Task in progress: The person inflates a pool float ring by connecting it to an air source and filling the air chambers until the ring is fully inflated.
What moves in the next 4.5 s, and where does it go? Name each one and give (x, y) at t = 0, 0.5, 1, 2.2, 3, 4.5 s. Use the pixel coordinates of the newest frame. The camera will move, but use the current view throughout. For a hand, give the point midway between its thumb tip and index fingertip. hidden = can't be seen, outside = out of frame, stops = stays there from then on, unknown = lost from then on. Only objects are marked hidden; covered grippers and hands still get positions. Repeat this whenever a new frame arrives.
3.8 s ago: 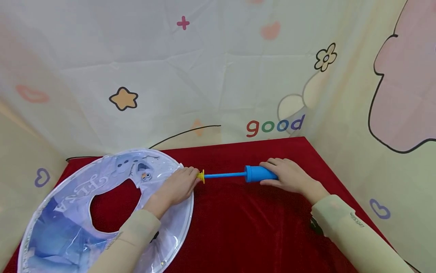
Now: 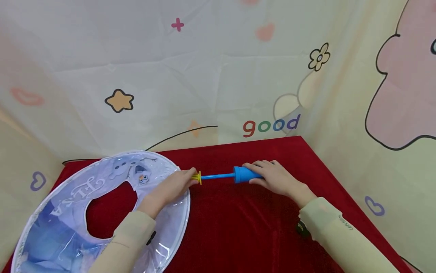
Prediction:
blue hand air pump with yellow nozzle: (242, 174) (236, 172) (223, 177) (218, 175) (235, 171) (231, 167)
right hand: (247, 172) (241, 169) (227, 173) (222, 172) (240, 167) (237, 165)

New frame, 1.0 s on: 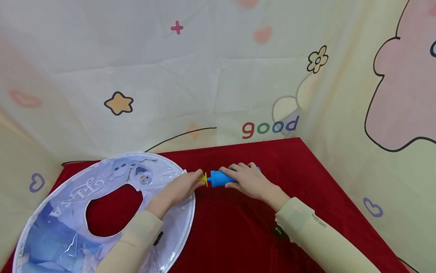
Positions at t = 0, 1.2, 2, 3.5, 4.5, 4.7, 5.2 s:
blue hand air pump with yellow nozzle: (222, 178) (217, 176) (233, 172) (230, 169) (238, 171) (231, 171) (212, 176)
left hand: (206, 180) (204, 179) (196, 177) (197, 175) (191, 175) (195, 176) (201, 177)
right hand: (226, 175) (221, 174) (239, 169) (236, 166) (244, 166) (237, 168) (217, 172)

